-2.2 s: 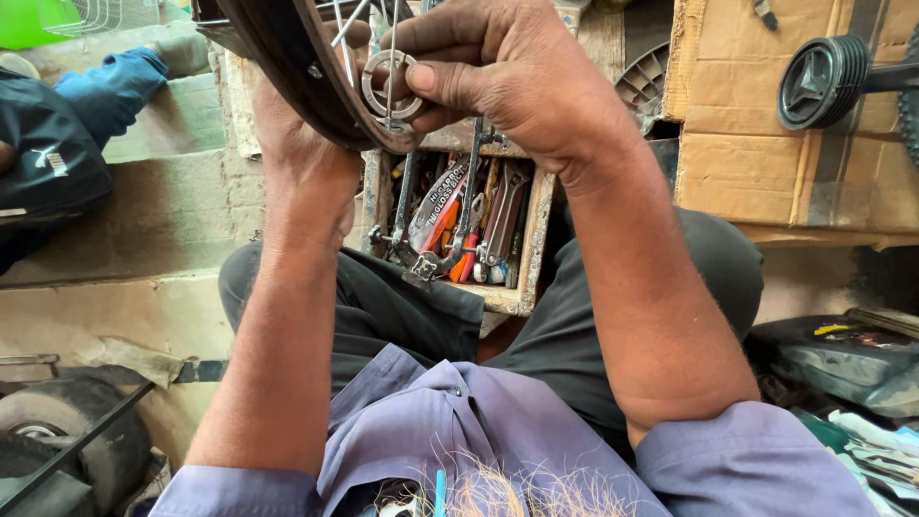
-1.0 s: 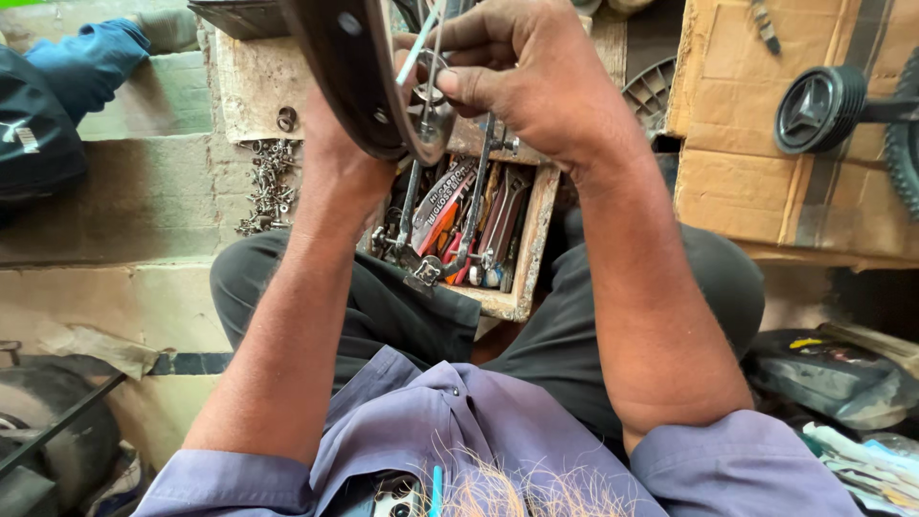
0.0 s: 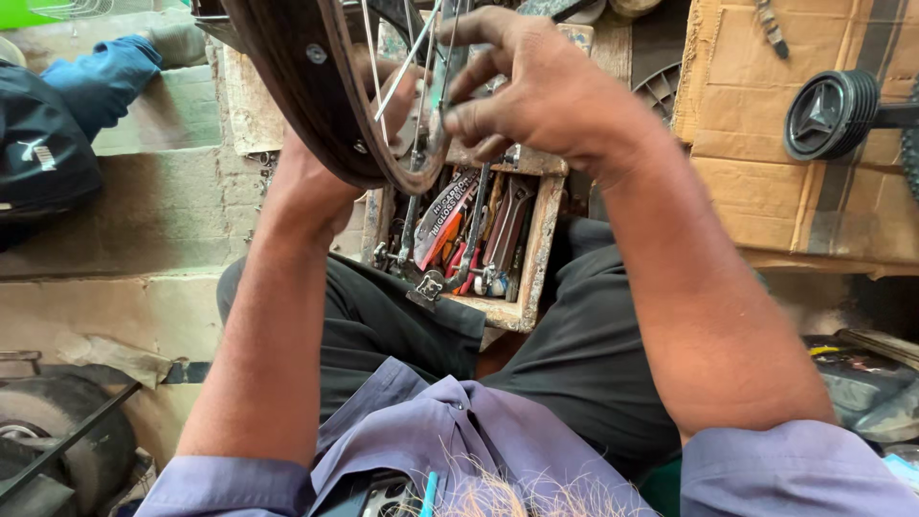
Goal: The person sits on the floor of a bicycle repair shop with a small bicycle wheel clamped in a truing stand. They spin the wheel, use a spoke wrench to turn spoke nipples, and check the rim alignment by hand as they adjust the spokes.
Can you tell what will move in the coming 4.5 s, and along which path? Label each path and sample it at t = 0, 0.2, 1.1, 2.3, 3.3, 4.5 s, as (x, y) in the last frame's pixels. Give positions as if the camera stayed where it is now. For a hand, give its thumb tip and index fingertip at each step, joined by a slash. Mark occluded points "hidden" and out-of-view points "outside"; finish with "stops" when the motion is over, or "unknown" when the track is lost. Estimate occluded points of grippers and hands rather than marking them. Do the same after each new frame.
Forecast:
small spoked bicycle wheel: (345, 83) (345, 84) (336, 87) (343, 97) (342, 106) (356, 72)
round metal spoke wrench: (437, 106) (434, 110) (431, 109) hidden hidden (474, 65)
left hand: (412, 85)/(414, 81) (429, 72)/(432, 69) (438, 75)/(425, 75) (434, 66)/(399, 68) (439, 102)/(423, 70) (443, 117)/(446, 76)
right hand: (452, 116)/(451, 45) (451, 122)/(448, 52) (434, 106)/(435, 79) (442, 120)/(434, 89) (440, 94)/(444, 82) (475, 48)/(487, 21)

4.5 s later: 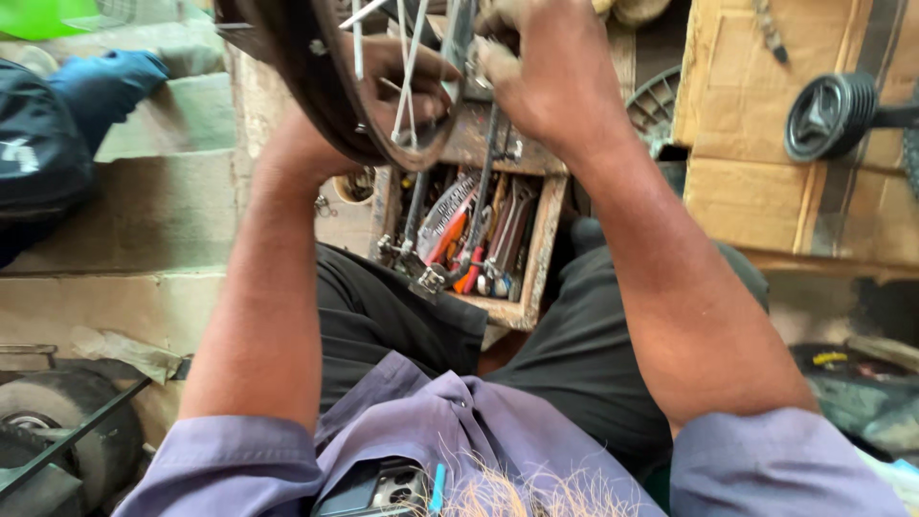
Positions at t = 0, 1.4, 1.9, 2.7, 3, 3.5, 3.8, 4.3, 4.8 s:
small spoked bicycle wheel: (366, 72) outside outside outside (416, 8) (403, 40) (420, 58) (424, 66) (424, 50)
round metal spoke wrench: (478, 66) (488, 69) (494, 56) (516, 53) (503, 82) (464, 85) (459, 87) (465, 86) (470, 84)
left hand: (447, 115)/(451, 76) (456, 115)/(450, 73) (449, 113)/(441, 84) (414, 88)/(412, 76) (357, 93)/(366, 55) (421, 95)/(411, 84) (431, 89)/(414, 68) (425, 73)/(406, 32) (440, 80)/(432, 44)
right hand: (479, 50)/(490, 25) (488, 58)/(489, 35) (490, 56)/(489, 32) (499, 46)/(492, 14) (514, 61)/(500, 32) (474, 79)/(464, 57) (468, 79)/(456, 57) (451, 97)/(443, 70) (476, 83)/(468, 60)

